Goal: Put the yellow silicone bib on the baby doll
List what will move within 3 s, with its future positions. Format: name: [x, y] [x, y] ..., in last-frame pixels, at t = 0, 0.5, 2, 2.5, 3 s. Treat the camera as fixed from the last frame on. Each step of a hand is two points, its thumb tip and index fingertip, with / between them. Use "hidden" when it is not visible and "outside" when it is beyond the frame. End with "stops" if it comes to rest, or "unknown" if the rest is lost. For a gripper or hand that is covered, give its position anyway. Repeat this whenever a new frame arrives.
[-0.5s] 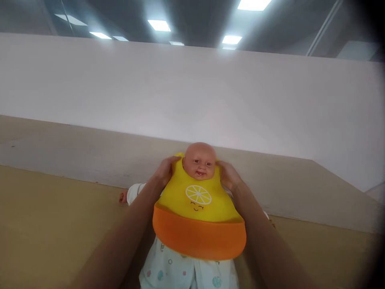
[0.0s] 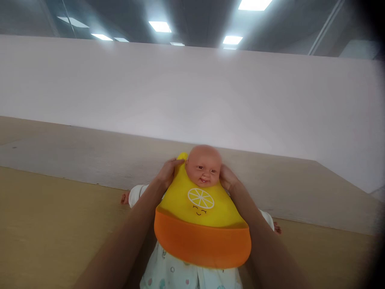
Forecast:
yellow and orange silicone bib: [202, 218] [201, 220] [200, 227] stops
left hand: [187, 163]/[190, 161] [187, 168]/[189, 161] [184, 168]/[182, 149] [184, 160]/[187, 157] [184, 157]/[185, 154]

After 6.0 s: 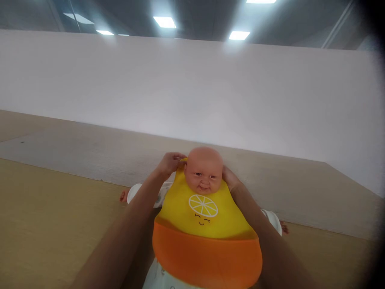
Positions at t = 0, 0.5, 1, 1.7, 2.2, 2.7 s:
left hand: [188, 165]/[188, 161] [188, 163]/[186, 163] [187, 163]/[187, 160] [186, 164]/[189, 153] [190, 163]/[192, 158] [190, 163]/[189, 168]

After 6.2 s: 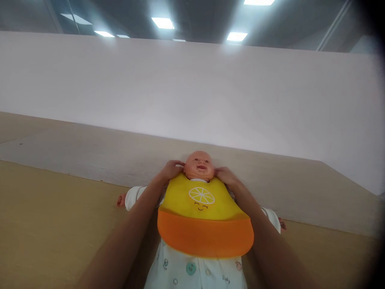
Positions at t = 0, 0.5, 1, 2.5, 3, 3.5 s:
yellow and orange silicone bib: [203, 214] [200, 209] [198, 207] stops
baby doll in white pajamas: [200, 236] [197, 235] [196, 249] [195, 249] [196, 238] [196, 237]
left hand: [185, 171]/[188, 168] [180, 169]/[181, 171] [169, 191]/[169, 190] [129, 198]/[129, 208] unknown
right hand: [209, 175]/[211, 177] [216, 179]/[211, 173] [236, 212]/[228, 203] [271, 226]/[275, 235] [278, 223]/[280, 228] [277, 224]/[287, 242]

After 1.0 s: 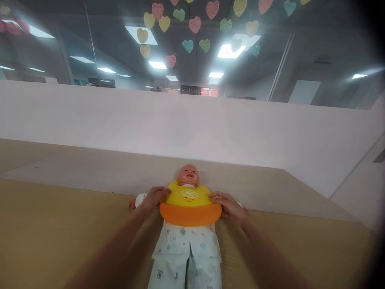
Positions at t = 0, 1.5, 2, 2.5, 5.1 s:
left hand: [170, 191]/[170, 192] [140, 201]/[139, 209] unknown
right hand: [212, 199]/[210, 198] [237, 210]/[242, 218] [242, 208]/[246, 213] [241, 208]/[249, 221] [234, 242]/[234, 237]

